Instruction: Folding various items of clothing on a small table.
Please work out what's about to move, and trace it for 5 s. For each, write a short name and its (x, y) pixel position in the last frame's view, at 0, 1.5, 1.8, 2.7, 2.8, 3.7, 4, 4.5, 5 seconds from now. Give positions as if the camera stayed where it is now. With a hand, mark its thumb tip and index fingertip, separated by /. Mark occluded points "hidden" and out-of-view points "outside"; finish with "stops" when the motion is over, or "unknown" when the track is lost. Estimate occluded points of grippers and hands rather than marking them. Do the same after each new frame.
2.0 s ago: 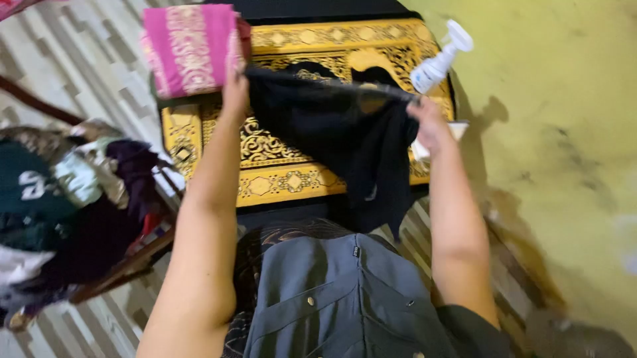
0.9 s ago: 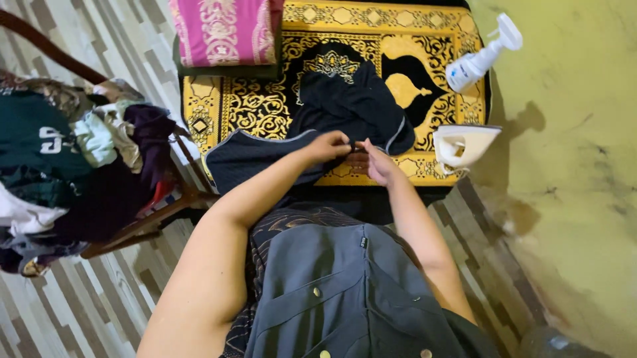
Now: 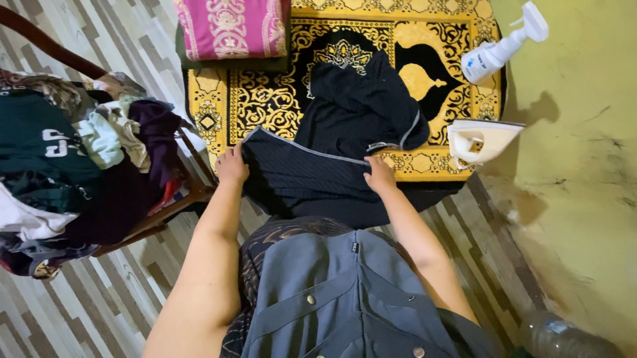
black ribbed garment with gray trim: (333, 144) (325, 132) (314, 131) (321, 131) (317, 140) (306, 118) (321, 126) (324, 134) (315, 133)
left hand: (247, 167)/(238, 141) (249, 100)/(248, 96) (322, 123)/(319, 116) (333, 111)/(338, 90) (350, 117)/(348, 91) (305, 80)/(305, 73) (287, 75)/(291, 79) (284, 88)/(278, 80) (281, 83)/(276, 83)
right hand: (364, 173)/(366, 157) (388, 125)/(387, 131) (373, 103)/(367, 105) (358, 107)/(362, 91) (350, 101)/(354, 90) (369, 122)/(368, 118) (416, 110)/(412, 108) (392, 131)/(387, 123) (400, 125)/(391, 123)

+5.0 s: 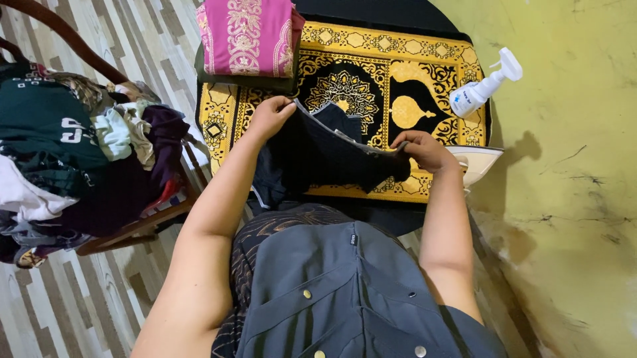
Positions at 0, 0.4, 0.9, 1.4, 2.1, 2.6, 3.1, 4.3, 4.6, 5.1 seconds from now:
black ribbed garment with gray trim: (323, 154) (331, 149) (331, 152) (332, 157) (332, 154) (314, 132) (340, 155) (362, 104) (363, 101) (405, 114)
left hand: (295, 107)/(291, 108) (305, 105)/(307, 106) (332, 123)/(332, 119) (340, 134)/(337, 113) (338, 129)/(340, 126) (348, 148)/(346, 142) (341, 138)/(340, 134) (364, 143)/(374, 129) (382, 99)/(361, 86) (329, 138)/(331, 126)
right hand: (402, 151)/(393, 149) (384, 123)/(385, 112) (357, 133)/(351, 118) (346, 135)/(344, 125) (353, 131)/(356, 124) (360, 124)/(363, 112) (355, 135)/(356, 132) (397, 54)/(401, 51) (378, 80)/(380, 67) (498, 48)/(511, 39)

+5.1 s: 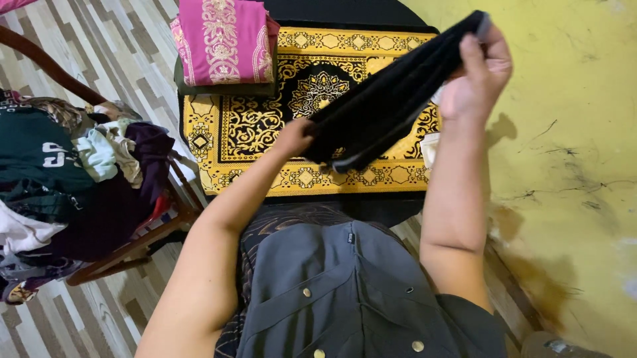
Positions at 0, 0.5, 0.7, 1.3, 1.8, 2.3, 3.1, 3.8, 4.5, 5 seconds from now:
black ribbed garment with gray trim: (383, 109) (354, 98) (337, 122) (329, 168) (336, 155) (341, 153) (344, 161) (405, 155) (353, 145) (341, 164)
left hand: (312, 140)/(313, 127) (222, 66)/(225, 52) (243, 101)/(247, 93) (336, 155)/(341, 145) (323, 144)/(330, 138) (328, 140)/(335, 133) (352, 146)/(359, 133) (343, 172)/(349, 135) (271, 135)/(274, 132) (273, 173)/(265, 161)
right hand: (463, 38)/(474, 29) (467, 71)/(497, 56) (445, 101)/(461, 85) (332, 169)/(325, 149) (345, 150)/(347, 131) (359, 146)/(368, 140) (360, 148)/(363, 112) (493, 140)/(493, 133) (545, 128)/(553, 120) (460, 135)/(468, 130)

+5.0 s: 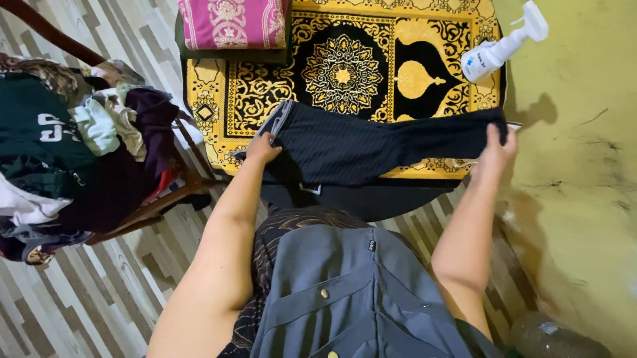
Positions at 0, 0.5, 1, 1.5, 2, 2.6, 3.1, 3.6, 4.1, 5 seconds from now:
black ribbed garment with gray trim: (353, 146) (357, 152) (358, 155) (356, 153) (357, 154) (359, 152) (359, 157) (362, 149) (354, 120) (342, 130)
left hand: (281, 149)/(272, 136) (281, 140)/(279, 136) (293, 162)/(283, 162) (303, 133)/(295, 136) (274, 126)/(268, 126) (290, 154)/(286, 149) (294, 132)/(285, 132) (286, 85)/(286, 83) (253, 92)/(251, 93) (266, 119)/(260, 116)
right hand: (492, 125)/(501, 119) (501, 135)/(505, 131) (521, 135)/(526, 131) (523, 141)/(528, 136) (531, 137)/(536, 131) (534, 140)/(540, 135) (528, 144)/(533, 141) (541, 124)/(545, 121) (556, 126)/(552, 108) (491, 143)/(486, 135)

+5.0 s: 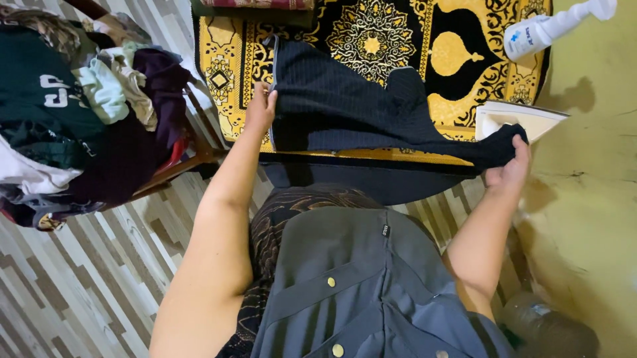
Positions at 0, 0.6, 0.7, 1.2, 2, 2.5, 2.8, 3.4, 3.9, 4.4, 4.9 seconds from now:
black ribbed garment with gray trim: (358, 109) (361, 109) (361, 109) (361, 110) (378, 89) (390, 98) outside (471, 3) (421, 70) (395, 115) (366, 104)
left hand: (276, 92)/(270, 87) (284, 145)/(283, 131) (284, 140)/(285, 131) (294, 152)/(294, 141) (245, 14)/(248, 12) (245, 13)/outside outside outside (317, 74)/(321, 64) (294, 66)/(292, 58) (287, 80)/(282, 71)
right hand: (517, 136)/(513, 126) (546, 140)/(534, 126) (546, 137)/(534, 125) (544, 137)/(532, 127) (597, 112)/(606, 113) (608, 79)/(574, 79) outside (635, 160)/(622, 151) (560, 208)/(548, 205) (581, 120)/(579, 111) (399, 153)/(421, 113)

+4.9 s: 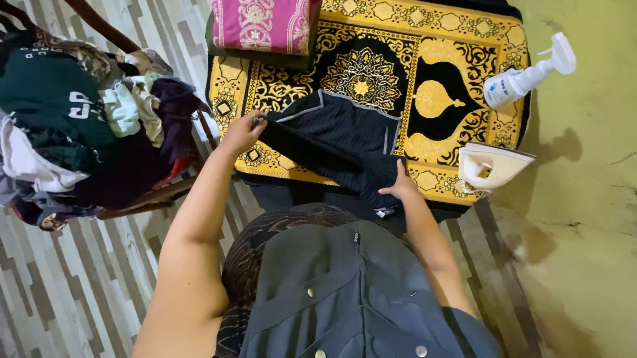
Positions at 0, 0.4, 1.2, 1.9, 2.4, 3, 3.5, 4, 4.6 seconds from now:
black ribbed garment with gray trim: (343, 147) (345, 151) (373, 123) (364, 141) (409, 36) (370, 116) (363, 143) (364, 139) (368, 123)
left hand: (266, 125)/(264, 117) (266, 128)/(262, 120) (269, 97)/(275, 81) (284, 65)/(275, 72) (309, 13)/outside (288, 151)/(291, 143) (284, 174)/(285, 168) (285, 167)/(283, 162) (305, 130)/(304, 120)
right hand: (378, 194)/(401, 158) (396, 171)/(402, 166) (482, 149)/(488, 132) (495, 127)/(499, 115) (521, 90)/(529, 76) (421, 194)/(424, 188) (415, 220)/(420, 208) (460, 180)/(454, 181) (470, 121)/(475, 117)

